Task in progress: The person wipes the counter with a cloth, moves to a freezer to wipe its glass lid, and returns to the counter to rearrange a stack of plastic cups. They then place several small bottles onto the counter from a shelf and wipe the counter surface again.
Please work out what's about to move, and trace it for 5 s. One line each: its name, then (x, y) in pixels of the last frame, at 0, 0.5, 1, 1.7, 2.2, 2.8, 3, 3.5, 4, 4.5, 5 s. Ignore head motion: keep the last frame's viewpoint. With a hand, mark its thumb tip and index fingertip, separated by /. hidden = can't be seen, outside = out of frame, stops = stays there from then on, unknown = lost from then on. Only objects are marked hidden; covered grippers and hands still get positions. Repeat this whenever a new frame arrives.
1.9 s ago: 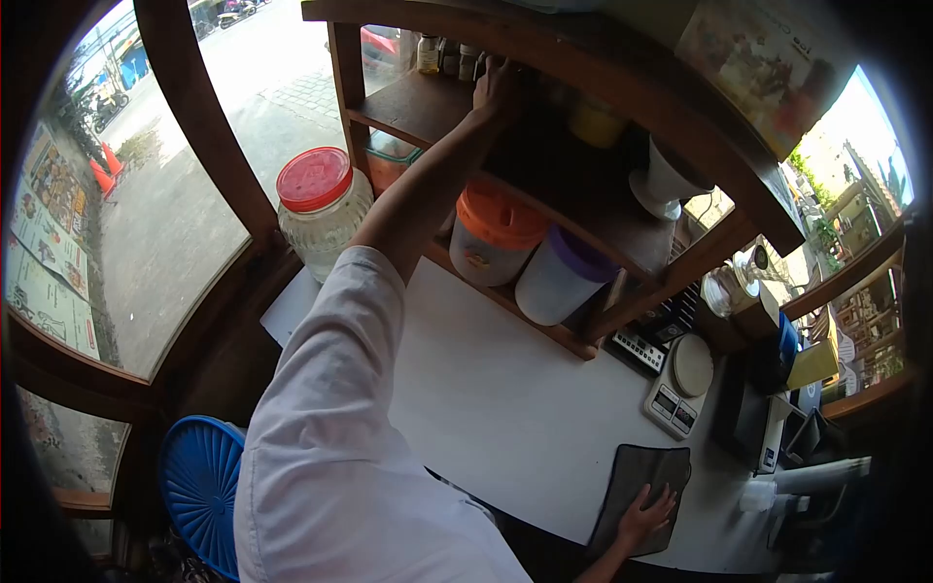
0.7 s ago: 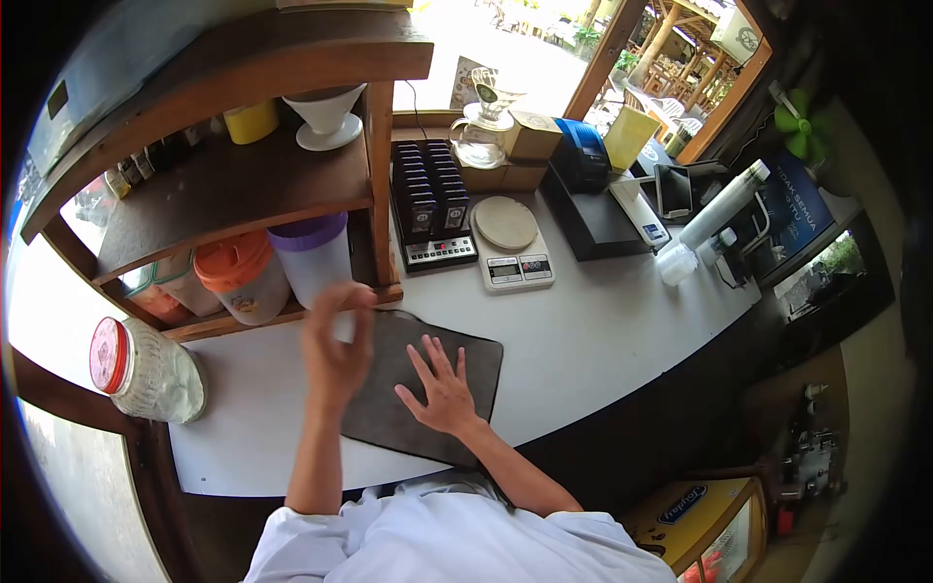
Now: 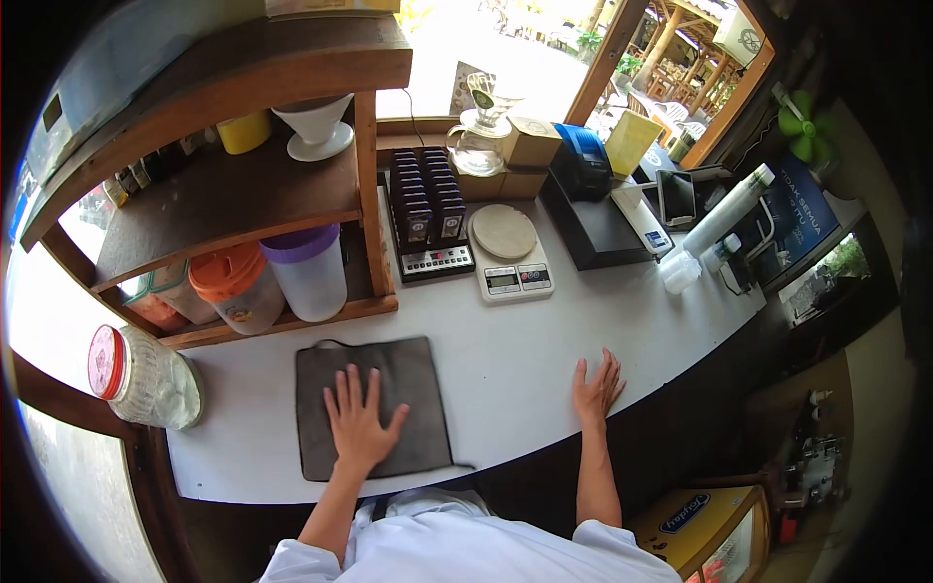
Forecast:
dark grey cleaning cloth: (372, 408) (318, 399) (287, 394) (368, 393) (492, 379) (282, 443) (246, 445) (293, 420) (388, 417) (356, 414) (265, 409)
left hand: (402, 410)/(372, 371) (342, 380)/(305, 358) (303, 369)/(266, 354) (400, 391)/(365, 358) (316, 396)/(300, 380) (311, 402)/(276, 378) (254, 395)/(217, 390) (334, 400)/(310, 365) (448, 430)/(441, 389) (414, 399)/(384, 362) (294, 368)/(256, 353)
right hand: (581, 364)/(606, 350) (582, 362)/(606, 350) (582, 364)/(605, 353) (563, 361)/(581, 348) (508, 376)/(523, 348) (408, 399)/(405, 385) (507, 364)/(510, 367) (495, 375)/(503, 374) (509, 374)/(515, 374) stops

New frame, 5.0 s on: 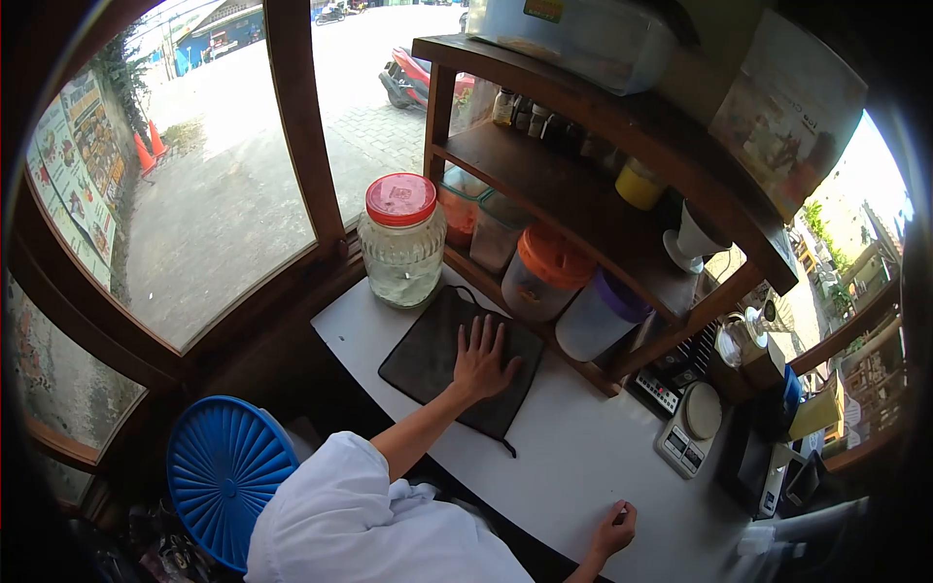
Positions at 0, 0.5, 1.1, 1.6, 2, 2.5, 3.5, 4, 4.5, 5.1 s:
dark grey cleaning cloth: (464, 360) (458, 355) (547, 442) (553, 483) (479, 362) (591, 488) (664, 549) (671, 545) (690, 558) (559, 467)
left hand: (518, 361)/(502, 325) (507, 358)/(487, 313) (557, 453)/(572, 412) (558, 496)/(578, 462) (501, 357)/(478, 323) (568, 446)/(570, 406) (536, 404)/(536, 400) (652, 545)/(669, 532) (687, 561)/(700, 547) (587, 456)/(569, 426)
right hand: (622, 502)/(622, 506) (625, 501)/(623, 505) (614, 523)/(631, 519) (630, 543)/(640, 543) (631, 542)/(640, 543) (586, 497)/(612, 482) (655, 538)/(682, 541) (664, 548)/(679, 535) (676, 558)/(700, 543) outside

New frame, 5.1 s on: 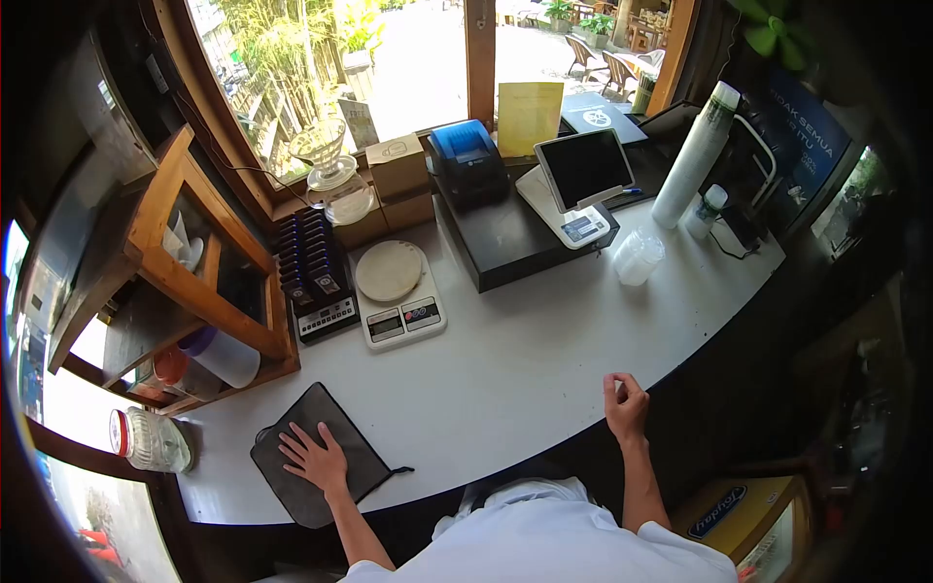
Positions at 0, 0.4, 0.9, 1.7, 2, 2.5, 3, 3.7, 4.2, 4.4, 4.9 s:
dark grey cleaning cloth: (318, 455) (477, 411) (581, 353) (503, 376) (471, 383) (412, 391) (357, 396) (369, 392) (542, 350) (502, 380) (516, 362)
left hand: (322, 428)/(290, 425) (516, 397)/(484, 368) (607, 348)/(582, 319) unknown
right hand: (608, 378)/(610, 380) (582, 361)/(583, 360) (695, 297)/(693, 302) (673, 310)/(683, 303) (675, 310)/(685, 304) (676, 306)/(685, 301) (675, 305)/(686, 305) (385, 414)/(389, 376) (540, 372)/(566, 338) (504, 408)/(527, 367) (509, 385)/(537, 352)

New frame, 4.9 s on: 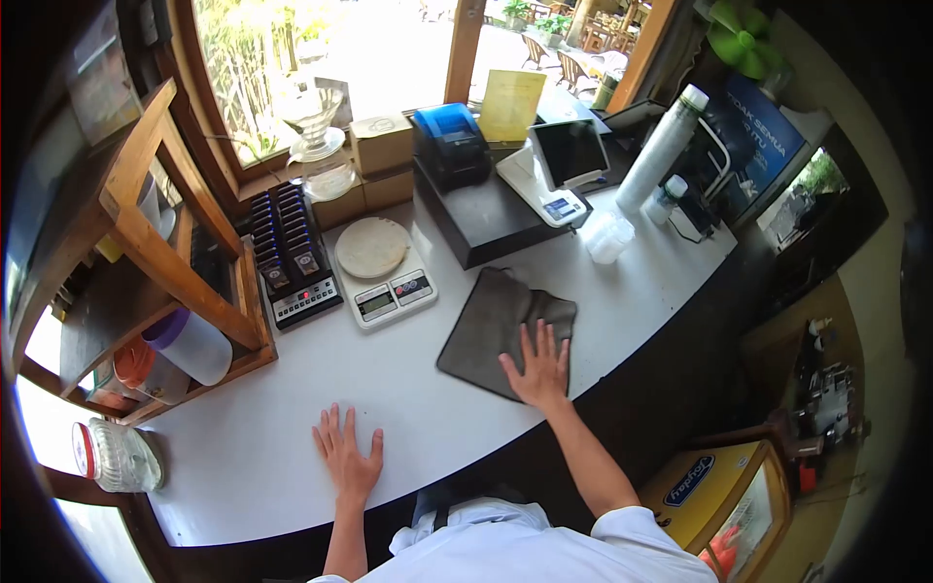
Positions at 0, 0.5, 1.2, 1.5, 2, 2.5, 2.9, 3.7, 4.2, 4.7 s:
dark grey cleaning cloth: (507, 335) (513, 403) (581, 348) (630, 346) (650, 339) (702, 409) (687, 517) outside outside outside
left hand: (375, 434)/(351, 412) (514, 416)/(485, 382) (584, 360)/(553, 318) (630, 370)/(618, 329) (653, 354)/(652, 336) (707, 412)/(704, 403) (694, 493)/(678, 513) outside outside outside
right hand: (503, 358)/(526, 325) (558, 427)/(566, 409) (567, 565)/(561, 568) (576, 511)/(577, 509) (646, 361)/(630, 355) (670, 424)/(661, 420) (687, 513)/(686, 507) outside outside outside

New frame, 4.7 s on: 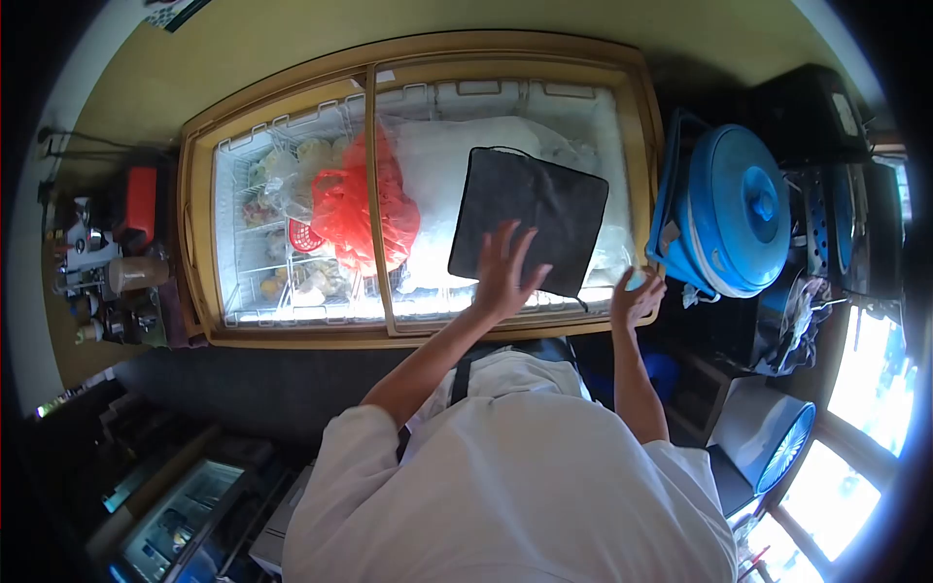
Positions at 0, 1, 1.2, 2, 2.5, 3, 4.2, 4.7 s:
dark grey cleaning cloth: (528, 223) (540, 217) (535, 216) (508, 176) (568, 191) (553, 161) (504, 250) (463, 271)
left hand: (546, 269)/(530, 228) (563, 226)/(553, 189) (551, 218)/(548, 188) (508, 174)/(513, 155) (560, 196)/(574, 186) (548, 160)/(562, 152) (508, 259)/(503, 241) (472, 301)/(459, 262)
right hand: (631, 270)/(646, 268) (663, 295)/(660, 302) (664, 295)/(660, 303) (663, 296)/(659, 302) (662, 296)/(657, 302) (663, 296)/(658, 301) (663, 298)/(661, 305) (469, 266)/(467, 255)

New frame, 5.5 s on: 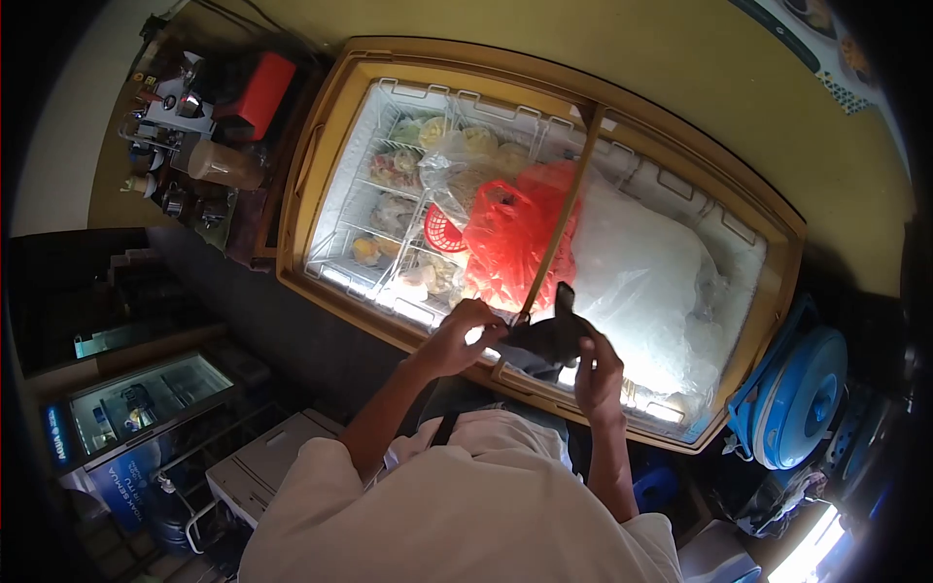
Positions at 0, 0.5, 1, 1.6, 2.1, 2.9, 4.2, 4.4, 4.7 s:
dark grey cleaning cloth: (547, 337) (388, 269) (379, 214) (436, 279) (434, 265) (352, 214) (428, 290) (358, 220) (438, 261)
left hand: (500, 335)/(498, 328) (318, 240)/(317, 225) (417, 203)/(376, 175) (468, 305)/(461, 256) (473, 279)/(450, 235) (393, 210)/(366, 181) (450, 323)/(460, 284) (401, 212)/(355, 186) (470, 274)/(462, 232)
right hand: (583, 339)/(583, 317) (492, 268)/(494, 229) (564, 306)/(579, 285) (648, 432)/(644, 448) (649, 418)/(649, 432) (649, 409)/(651, 422) (650, 371)/(654, 386) (657, 400)/(653, 414) (654, 432)/(644, 443)

